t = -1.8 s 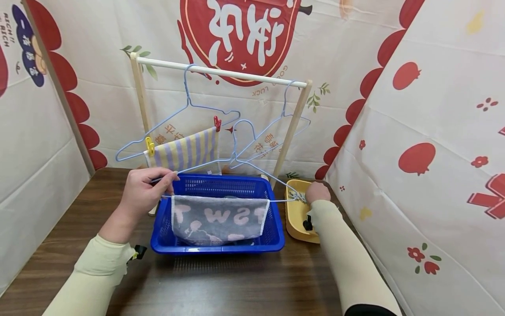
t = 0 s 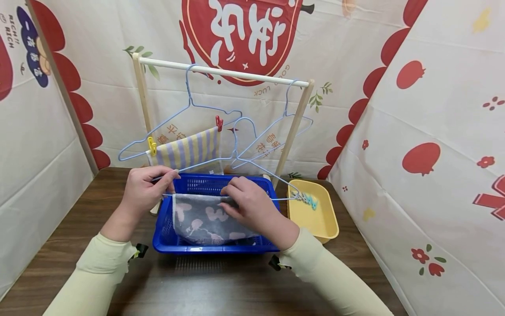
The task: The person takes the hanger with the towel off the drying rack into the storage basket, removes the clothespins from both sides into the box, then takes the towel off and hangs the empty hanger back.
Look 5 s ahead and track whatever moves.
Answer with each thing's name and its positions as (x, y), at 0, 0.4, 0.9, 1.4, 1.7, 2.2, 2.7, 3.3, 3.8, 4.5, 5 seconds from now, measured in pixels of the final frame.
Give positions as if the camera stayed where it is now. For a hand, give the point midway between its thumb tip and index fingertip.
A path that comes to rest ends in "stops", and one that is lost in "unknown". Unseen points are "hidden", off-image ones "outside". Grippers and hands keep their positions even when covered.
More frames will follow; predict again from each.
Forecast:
gray towel with pink pattern: (211, 219) (212, 219) (212, 220) (211, 220) (212, 218) (213, 215) (216, 211) (216, 207) (218, 203) (220, 198) (222, 193)
right hand: (229, 201) (228, 202) (229, 202) (228, 200) (229, 195) (228, 191) (228, 187) (232, 181) (236, 175) (244, 167) (251, 160)

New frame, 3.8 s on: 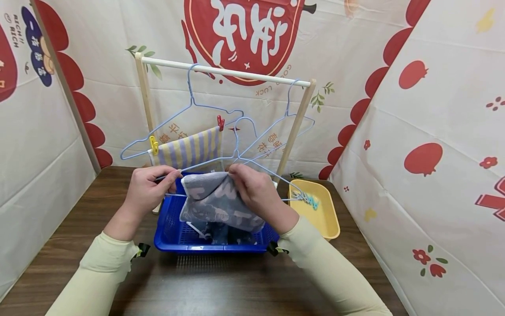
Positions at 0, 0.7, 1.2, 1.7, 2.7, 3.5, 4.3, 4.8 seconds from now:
gray towel with pink pattern: (219, 202) (221, 197) (223, 192) (232, 189) (242, 172) (229, 165) (198, 206) (198, 201)
plain blue wire hanger: (238, 158) (236, 156) (235, 152) (232, 147) (222, 154) (185, 165) (230, 155) (230, 155)
right hand: (237, 175) (245, 166) (252, 160) (262, 151) (281, 130) (277, 130) (219, 186) (204, 218)

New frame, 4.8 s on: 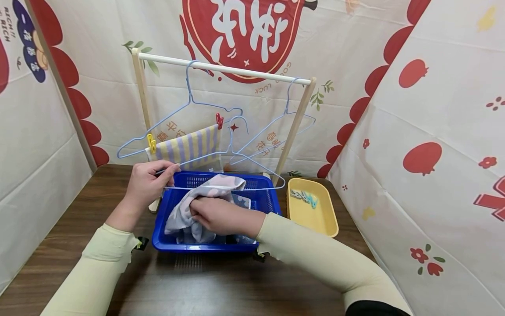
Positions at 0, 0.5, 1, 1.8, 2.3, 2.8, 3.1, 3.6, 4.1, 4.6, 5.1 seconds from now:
gray towel with pink pattern: (197, 200) (192, 215) (188, 218) (191, 218) (192, 217) (203, 215) stops
plain blue wire hanger: (230, 154) (229, 151) (228, 149) (228, 149) (229, 149) (227, 148) (227, 148) (227, 147) (227, 147) (208, 125) (193, 102)
left hand: (186, 172) (184, 171) (183, 169) (183, 169) (183, 168) (182, 168) (182, 168) (181, 168) (179, 168) (154, 153) (142, 139)
right hand: (203, 218) (204, 226) (198, 221) (196, 218) (201, 218) (235, 210) (256, 201) (277, 200) stops

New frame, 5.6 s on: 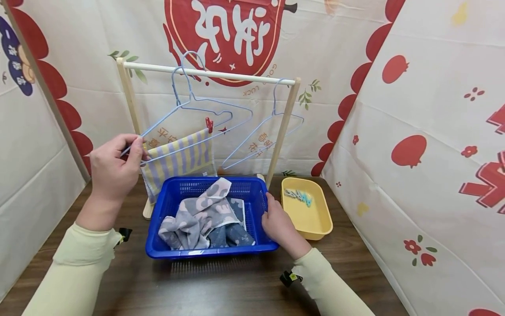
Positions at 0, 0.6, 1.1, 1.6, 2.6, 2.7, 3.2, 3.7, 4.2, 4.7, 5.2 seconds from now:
plain blue wire hanger: (193, 100) (221, 99) (230, 102) (237, 112) stops
notched blue wire hanger: (178, 106) (178, 106) (178, 106) (178, 106) (178, 106) (178, 106) (179, 108) (179, 108) (179, 109) (165, 95) (146, 93)
yellow and purple striped towel: (178, 158) (178, 158) (178, 158) (178, 158) (178, 158) (178, 158) (177, 159) (178, 159) (178, 159) (177, 152) (168, 155)
red clothespin: (209, 125) (209, 125) (209, 125) (209, 125) (209, 125) (209, 125) (209, 125) (209, 125) (209, 125) (207, 113) (200, 113)
yellow clothespin: (144, 152) (144, 152) (144, 152) (144, 152) (144, 152) (144, 152) (142, 151) (144, 153) (144, 154) (134, 148) (116, 152)
left hand: (149, 141) (185, 135) (196, 135) (203, 145) (139, 134) (135, 137) (138, 148) (143, 147) (142, 147) (130, 140) (111, 143)

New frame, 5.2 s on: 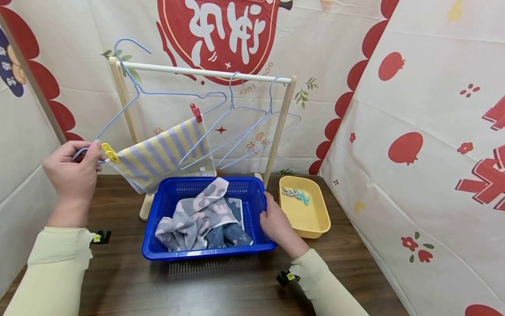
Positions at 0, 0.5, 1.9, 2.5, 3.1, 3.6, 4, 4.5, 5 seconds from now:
notched blue wire hanger: (140, 93) (132, 94) (194, 132) (212, 153) (224, 164) (223, 163) stops
yellow and purple striped towel: (163, 155) (154, 157) (187, 199) (193, 211) (200, 217) (202, 216) (203, 217) (205, 217) (209, 219)
red clothespin: (196, 112) (196, 119) (247, 175) (255, 197) (259, 202) (258, 198) (258, 197) (258, 194) (258, 192)
yellow clothespin: (110, 153) (98, 156) (135, 175) (148, 188) (163, 193) (166, 194) (168, 195) stops
left hand: (105, 144) (93, 146) (136, 164) (153, 176) (167, 183) (170, 184) stops
right hand: (272, 200) (271, 200) (272, 201) (272, 201) (269, 199) (271, 200) (271, 200) (282, 206) (273, 195)

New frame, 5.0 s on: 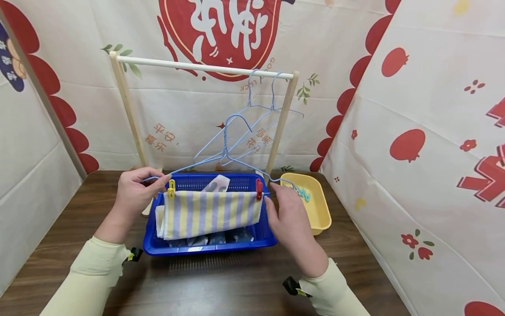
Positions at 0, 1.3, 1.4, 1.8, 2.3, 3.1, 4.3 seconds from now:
red clothespin: (259, 189) (258, 188) (258, 188) (258, 189) (258, 190) (269, 189) (291, 180)
right hand: (274, 191) (264, 188) (264, 188) (263, 189) (265, 188) (277, 181) (297, 181)

